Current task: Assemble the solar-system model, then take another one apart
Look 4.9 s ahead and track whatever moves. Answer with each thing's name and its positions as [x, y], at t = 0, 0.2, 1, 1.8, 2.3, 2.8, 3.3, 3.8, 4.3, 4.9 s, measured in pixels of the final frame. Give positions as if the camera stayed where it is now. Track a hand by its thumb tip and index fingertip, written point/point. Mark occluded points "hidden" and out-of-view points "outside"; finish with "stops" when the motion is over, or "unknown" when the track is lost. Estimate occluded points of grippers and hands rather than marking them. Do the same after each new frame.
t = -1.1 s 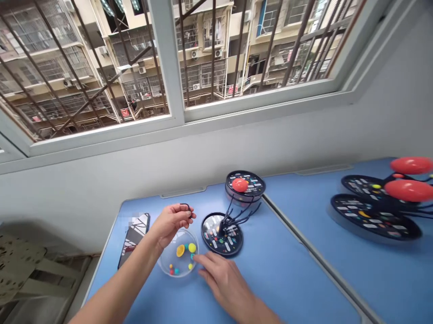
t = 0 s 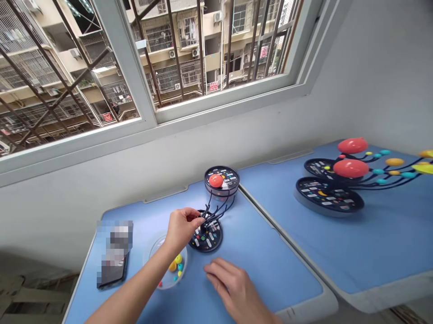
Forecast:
large red sun ball: [216, 180] [216, 180] [216, 180] [214, 179] [206, 204] [203, 206] [201, 211] [204, 211] [206, 211] [209, 210]
left hand: [203, 218]/[202, 219] [202, 219]/[202, 218] [201, 222]/[204, 219] [190, 239]/[198, 229] [203, 275]/[216, 269] [194, 250]/[198, 237] [199, 230]/[199, 216] [199, 228]/[201, 217] [200, 227]/[203, 220] [199, 227]/[205, 224]
right hand: [210, 271]/[204, 280] [212, 272]/[206, 281] [214, 271]/[210, 280] [211, 189]/[211, 180] [197, 215]/[194, 197] [194, 220]/[192, 205] [191, 219]/[191, 210] [195, 224]/[191, 212] [199, 225]/[194, 216] [197, 226]/[197, 215]

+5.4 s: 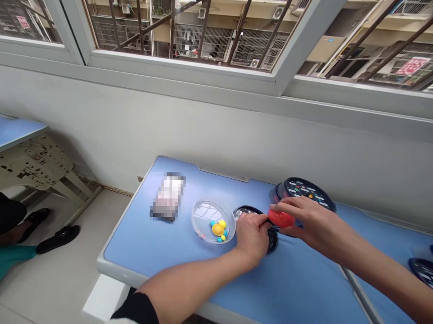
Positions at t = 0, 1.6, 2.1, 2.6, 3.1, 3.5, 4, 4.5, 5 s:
black round model base with wire arms: [256, 228] [257, 231] [257, 230] [256, 229] [257, 229] [257, 229] [257, 229] [257, 213] [256, 209]
large red sun ball: [281, 217] hidden hidden hidden [278, 195] stops
clear round plastic bowl: [212, 223] [212, 223] [212, 223] [212, 223] [212, 223] [212, 223] [212, 223] [219, 221] [223, 222]
left hand: [269, 218]/[278, 225] [270, 226]/[274, 230] [270, 225]/[271, 231] [269, 226]/[271, 229] [258, 267]/[270, 253] [204, 246]/[211, 240] [203, 236]/[212, 230] [207, 234]/[210, 237] [213, 237]/[214, 235]

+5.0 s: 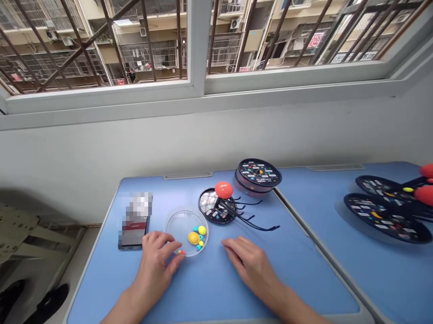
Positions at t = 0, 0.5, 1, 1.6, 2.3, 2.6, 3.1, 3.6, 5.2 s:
large yellow planet ball: [202, 229] [202, 229] [203, 225] [243, 261] [274, 250] [280, 248] [287, 248] [271, 240] [265, 239]
orange ringed planet: [194, 238] [194, 238] [194, 238] [194, 238] [194, 238] [194, 238] [194, 238] [194, 238] [189, 225]
left hand: [182, 252]/[184, 248] [194, 237]/[200, 230] [198, 226]/[202, 226] [251, 266]/[252, 267] [247, 245]/[256, 230] [247, 239]/[259, 226] [259, 245]/[266, 237] [261, 248]/[275, 256] [184, 228]/[194, 225]
right hand: [229, 244]/[221, 247] [234, 256]/[226, 260] [236, 260]/[228, 261] [249, 280]/[243, 255] [273, 254]/[269, 248] [277, 251]/[274, 248] [287, 251]/[274, 243] [271, 240]/[266, 236] unknown

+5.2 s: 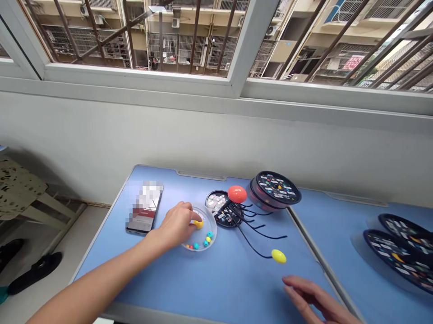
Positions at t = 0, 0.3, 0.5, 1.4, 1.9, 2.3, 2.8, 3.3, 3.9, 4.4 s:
orange ringed planet: [198, 222] [201, 218] [229, 241] [303, 240] [296, 232] [295, 233] [293, 234] [291, 234] [286, 233] [285, 232]
left hand: [193, 224]/[203, 224] [199, 220]/[207, 220] [230, 248]/[237, 241] [255, 241]/[266, 233] [269, 240]/[280, 231] [275, 236]/[286, 235] [275, 237]/[285, 246] [276, 237]/[288, 244] [272, 236]/[289, 244] [269, 239]/[286, 239]

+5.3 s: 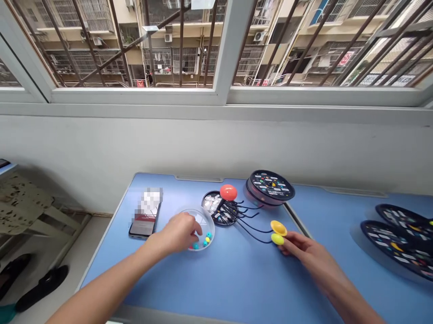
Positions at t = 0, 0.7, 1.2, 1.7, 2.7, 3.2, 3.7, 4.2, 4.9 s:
small teal planet ball: hidden hidden [246, 251] [311, 224] [270, 203] [268, 204] [263, 204] [261, 199] [261, 199]
left hand: [192, 239]/[201, 239] [204, 233]/[211, 238] [248, 246]/[250, 258] [261, 204]/[257, 207] [260, 206]/[266, 207] [266, 207]/[264, 211] [266, 211]/[265, 211] [246, 197]/[255, 196] [180, 238]/[189, 238]
right hand: [276, 238]/[274, 236] [282, 247]/[280, 245] [286, 271]/[282, 257] [308, 225]/[299, 222] [272, 202]/[267, 201] [267, 202]/[263, 203] [265, 200]/[264, 207] [276, 201]/[272, 196] [242, 255]/[233, 256]

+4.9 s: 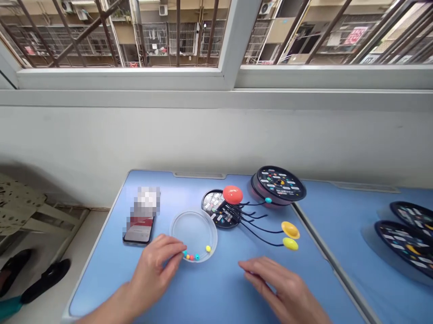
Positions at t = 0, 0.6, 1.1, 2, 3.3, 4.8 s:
small yellow planet ball: [208, 248] [208, 248] hidden hidden [275, 239] [258, 233]
left hand: [180, 251]/[191, 250] [188, 289]/[202, 281] [185, 291]/[197, 290] [187, 288]/[199, 289] [257, 234]/[260, 230] [256, 233]/[264, 237]
right hand: [251, 270]/[240, 270] [236, 264]/[224, 265] [194, 255]/[194, 267] unknown

